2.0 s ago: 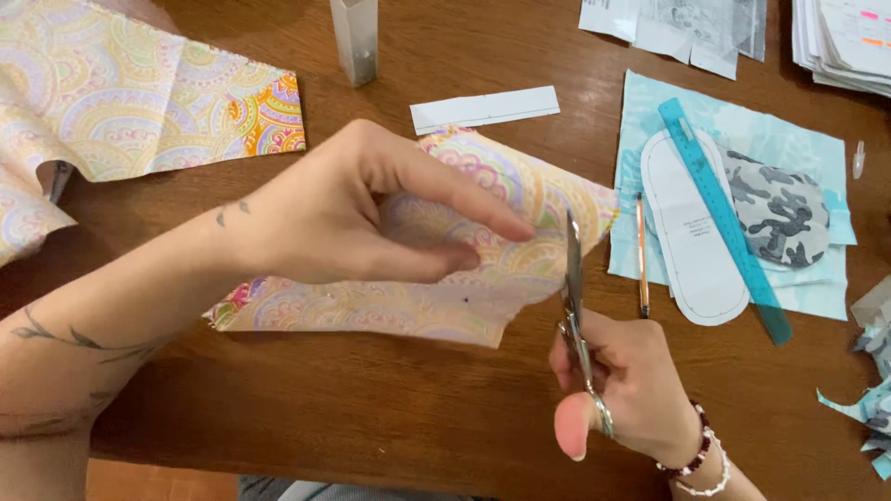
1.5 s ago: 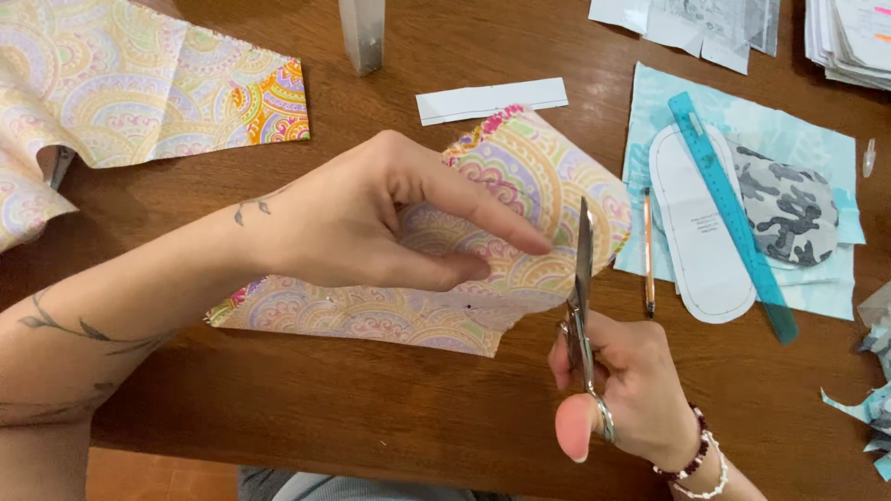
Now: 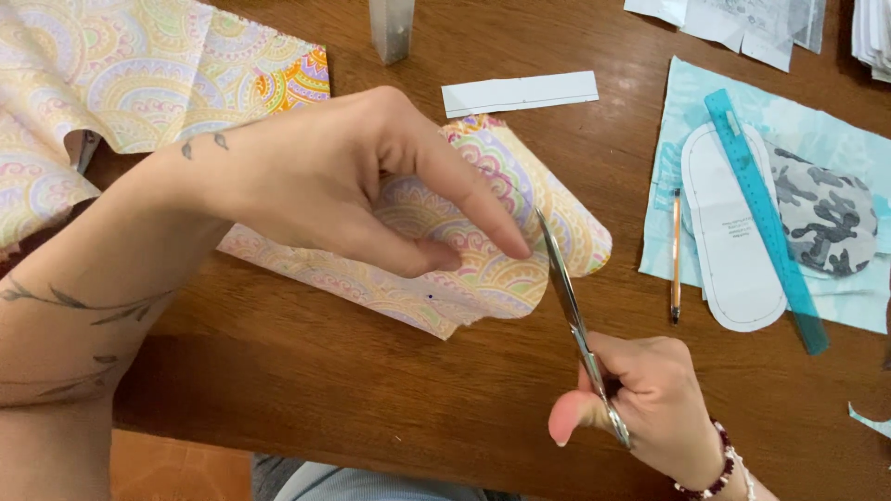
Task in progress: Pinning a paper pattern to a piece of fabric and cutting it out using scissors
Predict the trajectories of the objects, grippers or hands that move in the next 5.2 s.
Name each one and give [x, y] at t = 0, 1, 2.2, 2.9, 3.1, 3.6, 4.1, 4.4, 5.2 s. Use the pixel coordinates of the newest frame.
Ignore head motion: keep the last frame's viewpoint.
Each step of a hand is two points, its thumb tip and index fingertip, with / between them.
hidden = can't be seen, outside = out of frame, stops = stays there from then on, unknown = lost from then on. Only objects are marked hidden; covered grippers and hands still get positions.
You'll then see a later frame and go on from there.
metal scissors: [576, 327] [566, 350] [540, 354] [523, 375] [523, 373] [525, 383] [535, 383] [561, 355] [551, 425]
pinned paisley fabric piece: [452, 237] [441, 293] [372, 314] [361, 343] [361, 343] [351, 349] [345, 354] [374, 259] [421, 287]
left hand: [457, 265]/[524, 253] [464, 307]/[576, 239] [404, 313]/[517, 260] [405, 347]/[516, 318] [414, 353]/[517, 317] [388, 366]/[498, 333] [403, 353]/[516, 312] outside/[387, 485] [425, 337]/[411, 266]
right hand: [555, 426]/[601, 400] [572, 455]/[581, 410] [533, 450]/[574, 417] [552, 475]/[566, 425] [544, 473]/[568, 428] [532, 475]/[575, 427] [544, 479]/[598, 430] [560, 450]/[621, 419] outside

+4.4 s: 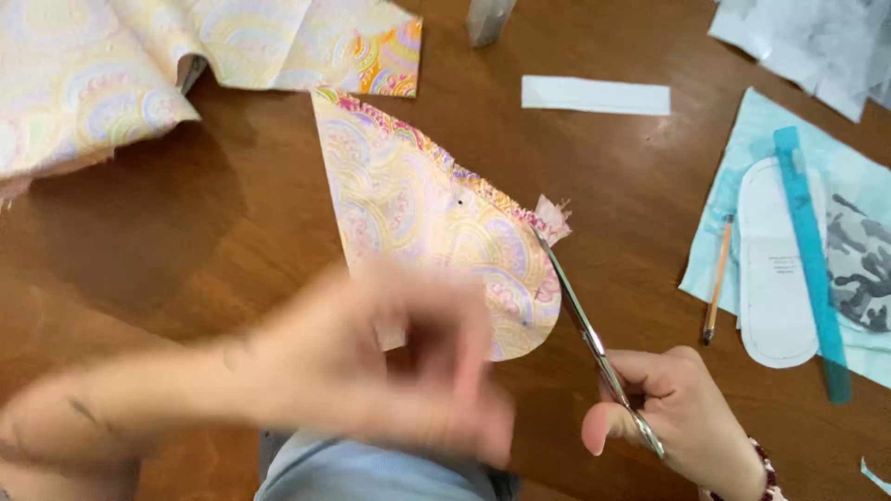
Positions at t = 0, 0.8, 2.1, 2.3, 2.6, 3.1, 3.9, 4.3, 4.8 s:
metal scissors: [596, 344] [575, 406] [558, 410] [554, 410] [548, 414] [562, 411] [554, 403] [553, 403] [572, 408]
pinned paisley fabric piece: [432, 223] [482, 250] [465, 242] [460, 241] [454, 239] [477, 263] [469, 256] [471, 255] [493, 290]
left hand: [492, 443]/[455, 400] [483, 293]/[473, 232] [460, 341]/[454, 278] [457, 339]/[451, 272] [453, 338]/[448, 266] [463, 368]/[472, 293] [459, 360]/[466, 278] [460, 358]/[469, 286] [466, 392]/[485, 321]
right hand: [583, 429]/[644, 414] [557, 491]/[560, 484] [536, 489]/[539, 477] [525, 488]/[543, 476] [515, 486]/[543, 477] [556, 492]/[537, 465] [518, 475]/[539, 472] [516, 470]/[543, 470] [566, 499]/[535, 465]

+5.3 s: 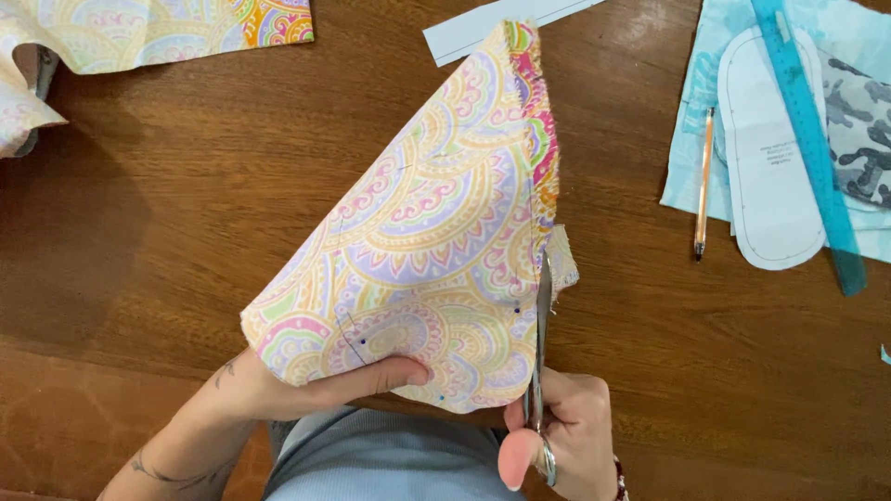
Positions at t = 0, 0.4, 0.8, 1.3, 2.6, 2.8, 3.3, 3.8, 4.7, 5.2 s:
metal scissors: [539, 365] [535, 365] [532, 360] [546, 359] [544, 352] [544, 355] [551, 339] [555, 335] [553, 338] [557, 346]
pinned paisley fabric piece: [429, 253] [422, 254] [419, 250] [439, 261] [427, 212] [465, 221] [487, 240] [494, 225] [488, 228] [466, 272]
left hand: [416, 374]/[432, 294] [416, 373]/[424, 287] [413, 373]/[420, 281] [413, 390]/[428, 299] [453, 285]/[471, 150] [346, 280]/[470, 178] [494, 250]/[561, 211] [497, 250]/[563, 202] [488, 257]/[553, 208] [478, 305]/[558, 272]
right hand: [510, 460]/[528, 434] [498, 450]/[524, 438] [499, 450]/[520, 432] [528, 464]/[521, 423] [505, 442]/[528, 414] [508, 442]/[533, 419] [527, 440]/[524, 403] [519, 423]/[523, 400] [513, 426]/[525, 402] [531, 447]/[521, 399]

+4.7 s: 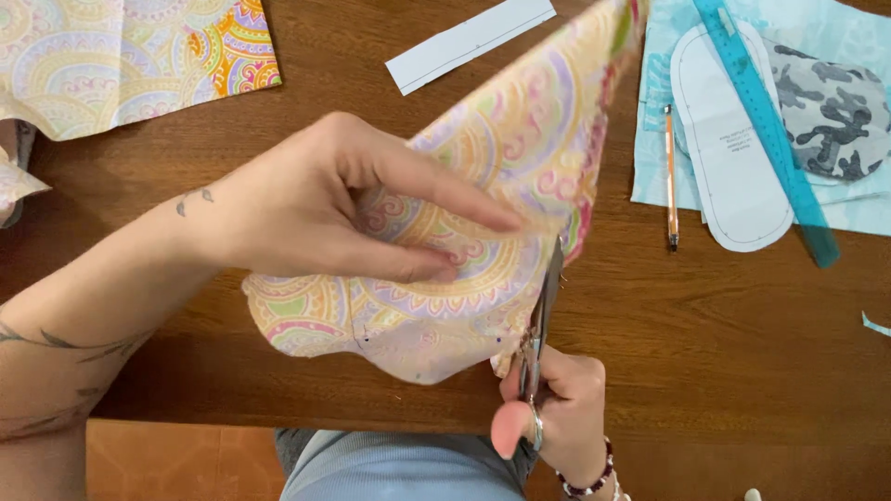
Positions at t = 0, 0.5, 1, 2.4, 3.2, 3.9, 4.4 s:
metal scissors: [537, 341] [541, 348] [537, 348] [516, 345] [517, 365] [547, 361] [594, 309]
pinned paisley fabric piece: [452, 250] [438, 293] [433, 290] [388, 306] [362, 317] [364, 317] [467, 196]
left hand: [456, 277]/[511, 225] [452, 322]/[523, 283] [437, 314]/[511, 279] [461, 282]/[434, 294] [433, 307]/[412, 314] [407, 328]/[405, 312] [375, 170]/[455, 87]
right hand: [505, 431]/[519, 405] [523, 450]/[514, 403] [509, 443]/[524, 420] [509, 450]/[497, 397] [502, 470]/[537, 438] [531, 463]/[578, 438] [557, 374]/[571, 402]

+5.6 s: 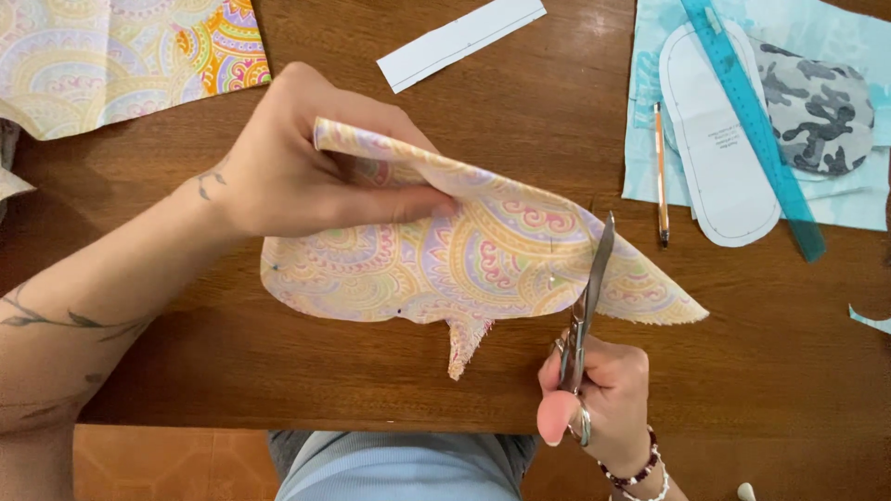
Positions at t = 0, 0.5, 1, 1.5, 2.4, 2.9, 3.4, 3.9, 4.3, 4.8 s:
metal scissors: [582, 323] [573, 328] [561, 338] [555, 336] [536, 348] [530, 355] [524, 362] [528, 357] [567, 299] [590, 315]
pinned paisley fabric piece: [459, 244] [424, 224] [397, 235] [374, 262] [331, 270] [326, 294] [319, 306] [326, 272] [402, 132] [503, 117]
left hand: [446, 215]/[450, 192] [423, 201]/[416, 165] [419, 207]/[428, 179] [426, 239]/[422, 225] [400, 233]/[430, 220] [405, 256]/[431, 254] [409, 274]/[415, 281] [383, 268]/[405, 244] [252, 80]/[428, 75] [186, 73]/[452, 25]
right hand: [551, 419]/[557, 399] [533, 416]/[563, 406] [554, 439]/[557, 410] [542, 438]/[553, 408] [526, 439]/[567, 414] [547, 456]/[566, 415] [535, 457]/[565, 416] [531, 445]/[578, 410] [513, 371]/[540, 398] [567, 355]/[554, 372]

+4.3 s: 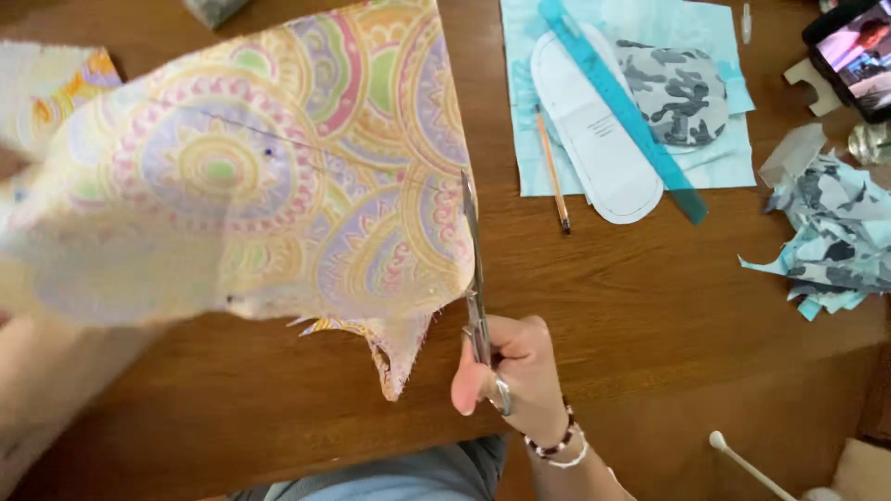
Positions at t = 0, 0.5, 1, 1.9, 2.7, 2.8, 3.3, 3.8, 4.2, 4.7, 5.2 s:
metal scissors: [476, 299] [496, 310] [470, 314] [475, 332] [470, 332] [468, 333] [465, 339] [464, 332] [464, 330] [471, 328] [473, 316]
pinned paisley fabric piece: [258, 174] [355, 145] [368, 151] [379, 185] [349, 153] [347, 152] [373, 194] [362, 178] [359, 179] [387, 218] [374, 210]
left hand: [58, 153]/[282, 114] outside/[293, 65] [323, 212]/[323, 143] [333, 236]/[342, 161] [322, 234]/[332, 172] [322, 232]/[332, 169] [348, 273]/[373, 206] [342, 265]/[368, 197] [340, 265]/[369, 202] [367, 299]/[394, 250] [366, 296]/[395, 237]
right hand: [435, 378]/[467, 398] [475, 353]/[479, 370] [446, 402]/[459, 386] [455, 436]/[469, 404] [441, 423]/[475, 411] [437, 420]/[474, 411] [445, 435]/[453, 401] [430, 424]/[461, 405] [424, 412]/[460, 403] [443, 419]/[455, 401] [429, 406]/[465, 400]

